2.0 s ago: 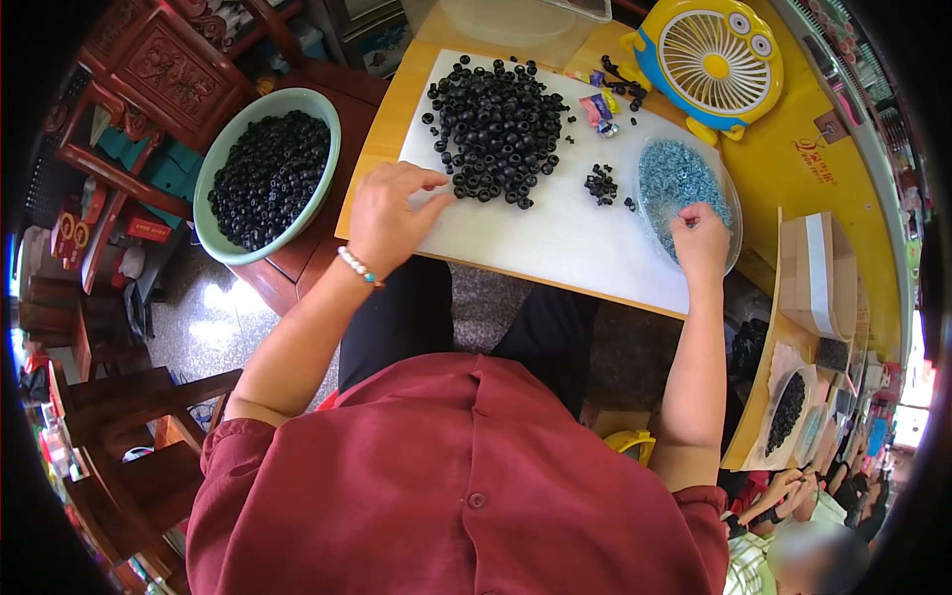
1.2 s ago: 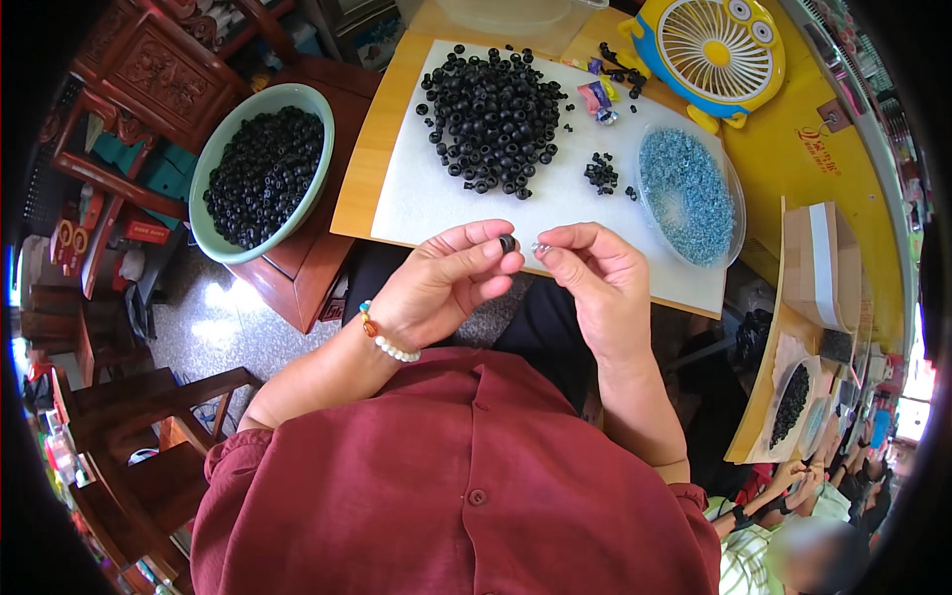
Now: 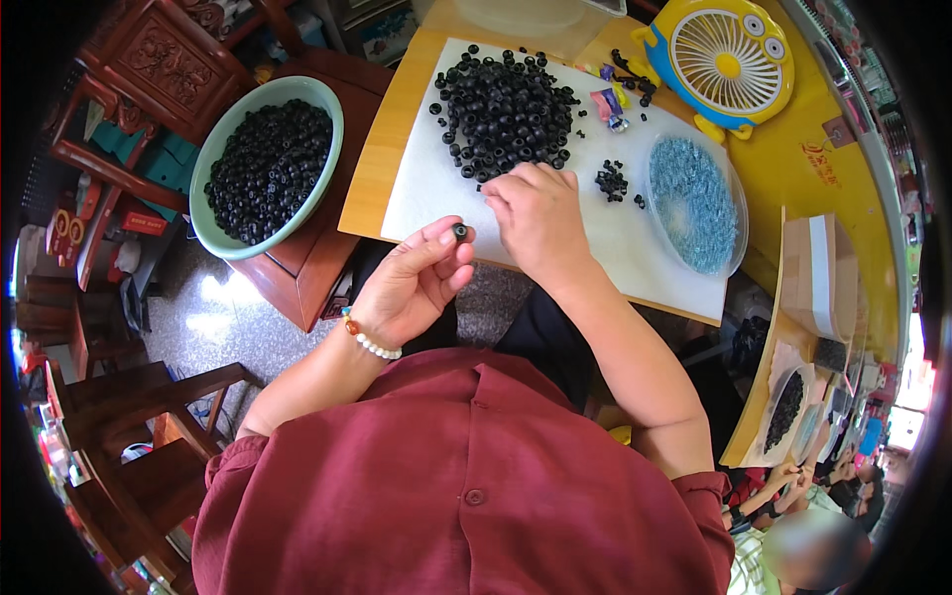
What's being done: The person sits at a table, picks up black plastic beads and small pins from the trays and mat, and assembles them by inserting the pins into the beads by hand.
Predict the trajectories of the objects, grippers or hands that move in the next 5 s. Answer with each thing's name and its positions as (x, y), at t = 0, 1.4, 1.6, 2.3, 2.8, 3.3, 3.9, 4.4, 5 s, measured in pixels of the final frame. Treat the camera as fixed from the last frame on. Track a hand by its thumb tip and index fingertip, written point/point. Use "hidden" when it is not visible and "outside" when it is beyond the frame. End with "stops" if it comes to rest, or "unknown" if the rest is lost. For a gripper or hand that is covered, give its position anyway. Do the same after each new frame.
black plastic bead: (460, 232) (536, 265) (536, 269) (534, 295) (532, 314) hidden hidden hidden hidden
small black pin: hidden (556, 268) (551, 269) (548, 298) hidden hidden hidden hidden hidden
black plastic bead: hidden hidden hidden hidden hidden hidden (496, 189) (484, 200) (553, 249)
left hand: (448, 233)/(457, 218) (519, 261)/(538, 242) (522, 268)/(538, 248) (525, 305)/(540, 277) (530, 327)/(541, 299) (303, 156)/(298, 138) (497, 196)/(498, 178) (487, 200)/(492, 186) (561, 226)/(564, 236)
right hand: (497, 198)/(501, 194) (579, 271)/(566, 251) (573, 273)/(561, 253) (568, 295)/(564, 286) (556, 310)/(541, 303) (687, 207)/(689, 198) (691, 215)/(693, 207) (702, 212)/(699, 204) (580, 237)/(581, 224)

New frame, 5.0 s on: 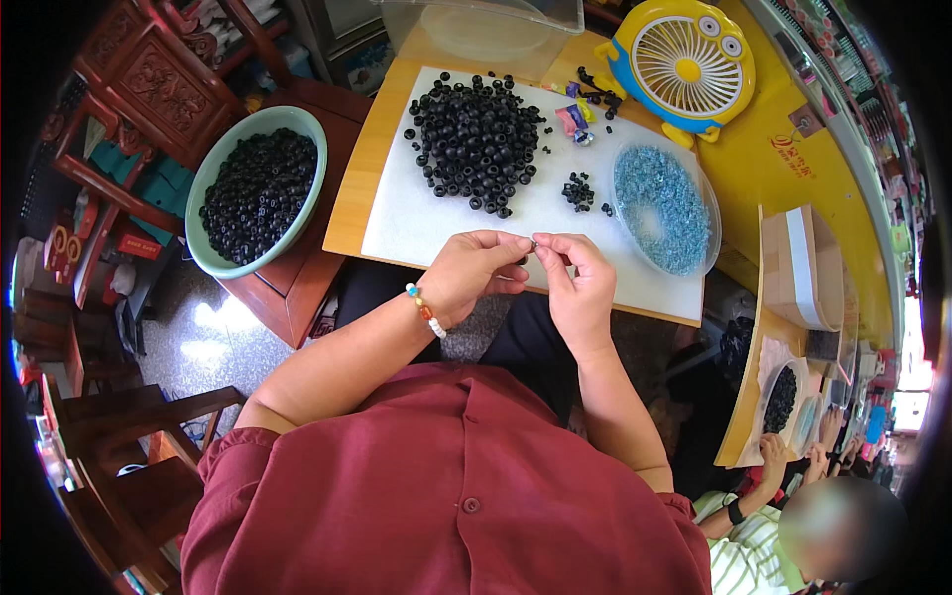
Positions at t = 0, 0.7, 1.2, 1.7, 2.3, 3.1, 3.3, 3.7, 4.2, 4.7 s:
black plastic bead: (522, 259) (523, 253) (528, 253) hidden hidden (511, 289) (509, 291) (511, 306) (485, 279) (481, 276)
small metal spring: (533, 242) (537, 233) (539, 231) (547, 227) (529, 233) (522, 288) (521, 292) hidden hidden hidden
left hand: (529, 236)/(532, 246) (536, 225)/(539, 235) (539, 224)/(544, 240) (544, 232)/(539, 225) (526, 228)/(526, 238) (493, 282)/(512, 269) (494, 287)/(509, 271) (500, 302)/(513, 288) (472, 273)/(488, 264) (468, 269)/(484, 260)
right hand: (547, 245)/(547, 233) (550, 234)/(550, 229) (559, 233)/(556, 225) (560, 228)/(552, 224) (573, 232)/(572, 220) (535, 292)/(531, 275) (528, 297)/(529, 278) (526, 305)/(527, 286) (592, 220)/(594, 214) (586, 215)/(586, 206)

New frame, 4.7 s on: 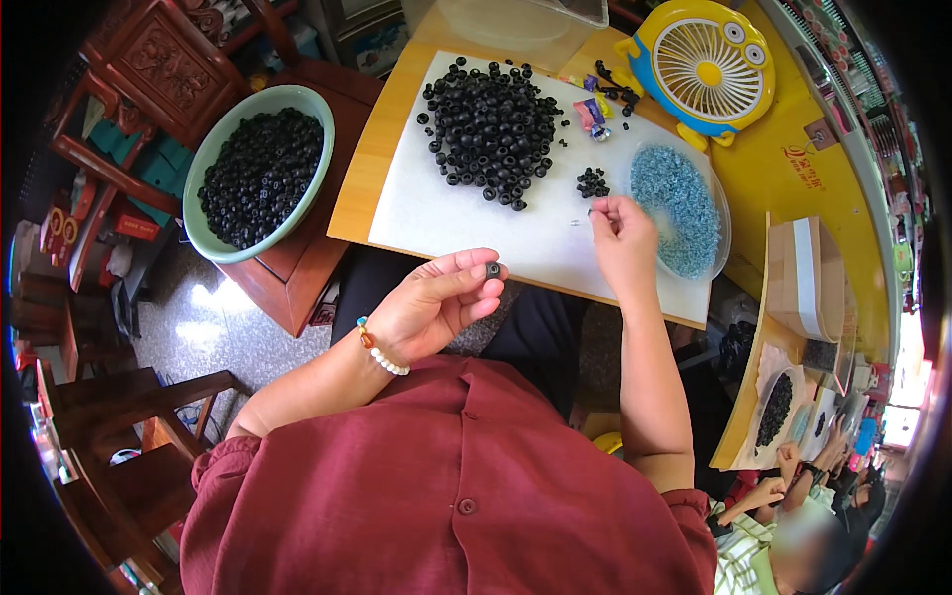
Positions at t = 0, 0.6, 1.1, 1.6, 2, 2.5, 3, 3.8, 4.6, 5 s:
black plastic bead: (492, 269) (515, 283) (518, 291) (517, 296) (518, 316) (320, 160) hidden hidden hidden hidden
small black pin: (591, 211) (563, 276) (538, 292) (533, 295) hidden hidden hidden hidden hidden hidden
black plastic bead: hidden hidden hidden hidden hidden hidden hidden (515, 260) (516, 304) (495, 278)
small metal spring: (576, 222) (576, 222) (576, 222) (576, 222) (576, 222) (572, 224) (570, 226) (567, 244) hidden hidden
left hand: (479, 262)/(496, 253) (499, 281)/(516, 259) (506, 292)/(521, 266) (510, 301)/(525, 274) (513, 325)/(527, 299) (323, 170)/(320, 150) (445, 199)/(455, 181) (501, 254)/(518, 241) (506, 298)/(524, 287) (482, 271)/(497, 259)
right hand: (598, 211)/(599, 202) (577, 274)/(567, 259) (554, 295)/(551, 278) (554, 294)/(543, 280) (542, 307)/(525, 309) (586, 235)/(586, 222) (582, 228)/(580, 218) (579, 245)/(575, 233) (531, 310)/(527, 281) (604, 211)/(605, 198)

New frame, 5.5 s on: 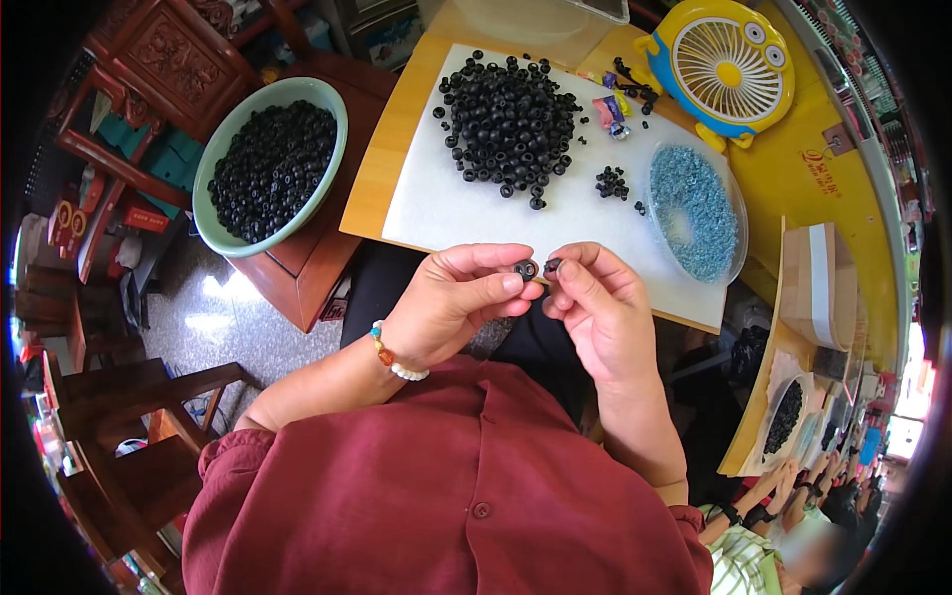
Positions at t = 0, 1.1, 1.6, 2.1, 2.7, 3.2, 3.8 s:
black plastic bead: (525, 269) (525, 352) (517, 337) (517, 324) (517, 359) hidden hidden
small black pin: (552, 266) (537, 349) (526, 337) (536, 322) (527, 355) hidden hidden
black plastic bead: (535, 202) (535, 202) (535, 202) (535, 202) (535, 202) (535, 202) (529, 244)
left hand: (511, 274)/(527, 245) (516, 355)/(533, 336) (490, 338)/(516, 324) (506, 335)/(519, 309) (506, 367)/(524, 342) (370, 193)/(371, 169) (498, 247)/(505, 227)
right hand: (575, 263)/(565, 253) (557, 335)/(530, 327) (543, 334)/(528, 323) (560, 314)/(554, 320) (543, 340)/(520, 345) (545, 236)/(548, 232) (529, 247)/(550, 238)

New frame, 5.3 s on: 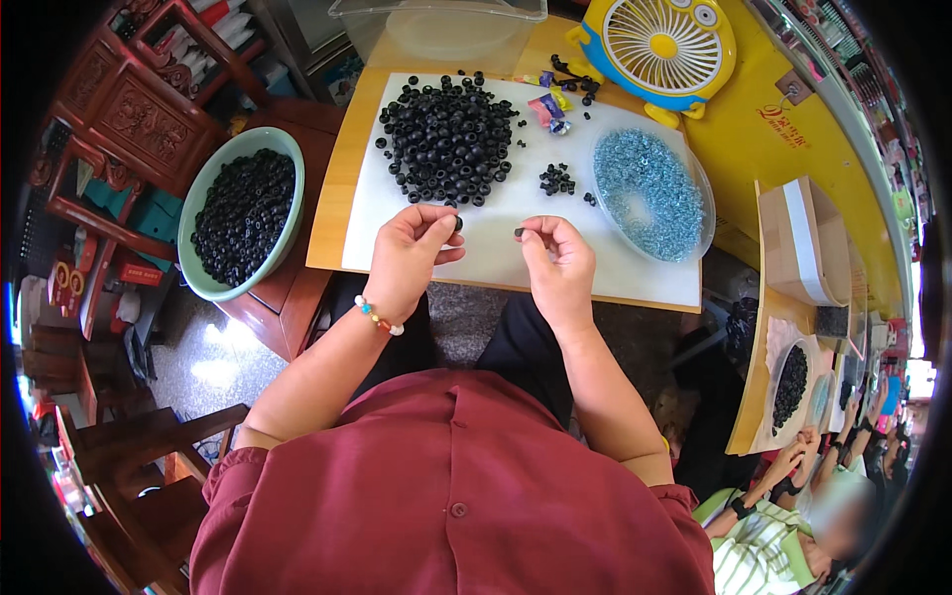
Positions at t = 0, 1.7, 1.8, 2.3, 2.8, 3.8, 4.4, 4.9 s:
black plastic bead: (455, 223) (475, 267) (483, 268) (514, 250) (510, 258) (502, 276) (491, 300) (459, 279)
small metal spring: hidden hidden hidden (610, 207) (535, 240) (526, 263) hidden hidden
left hand: (452, 216)/(458, 213) (471, 262)/(486, 250) (479, 261)/(493, 250) (515, 240)/(529, 232) (526, 229)/(534, 243) (501, 258)/(520, 260) (496, 300)/(506, 287) (460, 271)/(479, 260)
right hand: (531, 229)/(529, 226) (650, 196)/(650, 189) (648, 195)/(649, 188) (627, 207)/(621, 198) (551, 242)/(552, 233) (539, 263)/(534, 252) (521, 304)/(530, 295) (536, 237)/(539, 231)

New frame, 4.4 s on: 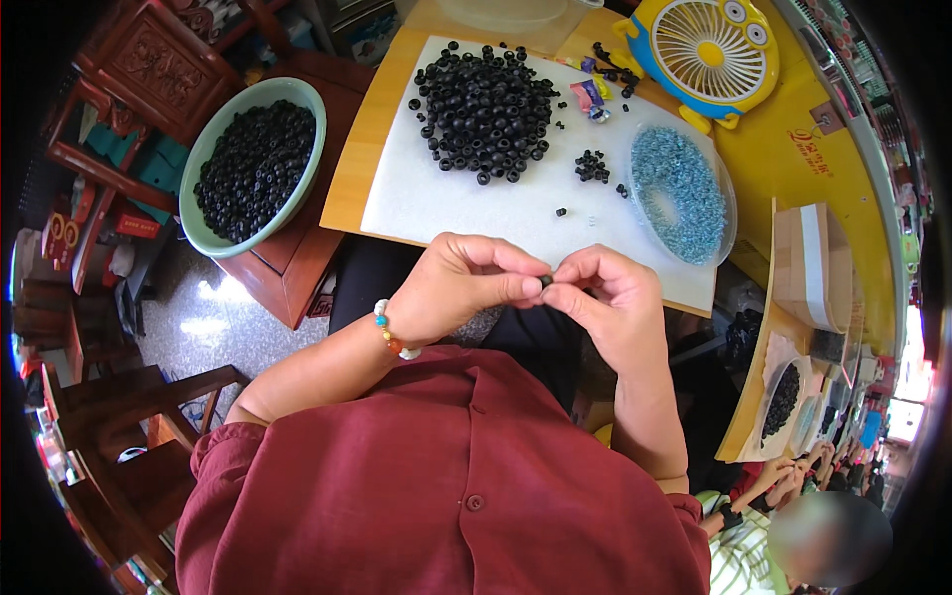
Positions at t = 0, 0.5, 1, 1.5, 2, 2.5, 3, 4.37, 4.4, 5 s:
black plastic bead: (544, 281) (504, 256) (504, 246) (516, 261) (513, 291) (434, 262) hidden hidden hidden hidden
small black pin: (561, 211) (560, 213) (547, 233) (532, 264) (526, 295) hidden hidden hidden hidden hidden
black plastic bead: hidden hidden hidden hidden hidden hidden hidden (495, 260) (500, 261) (511, 322)
left hand: (533, 281)/(543, 269) (494, 247)/(514, 237) (492, 246)/(510, 222) (503, 263)/(518, 238) (503, 292)/(519, 268) (429, 258)/(437, 236) (351, 169)/(353, 153) (488, 265)/(506, 240) (493, 268)/(511, 243) (508, 320)/(527, 307)
right hand: (556, 288)/(566, 281) (569, 222)/(573, 216) (560, 230)/(560, 223) (549, 260)/(547, 252) (549, 285)/(521, 288) (490, 286)/(482, 277) (603, 226)/(603, 220) (553, 273)/(549, 263) (552, 276)/(549, 267) (531, 314)/(532, 291)

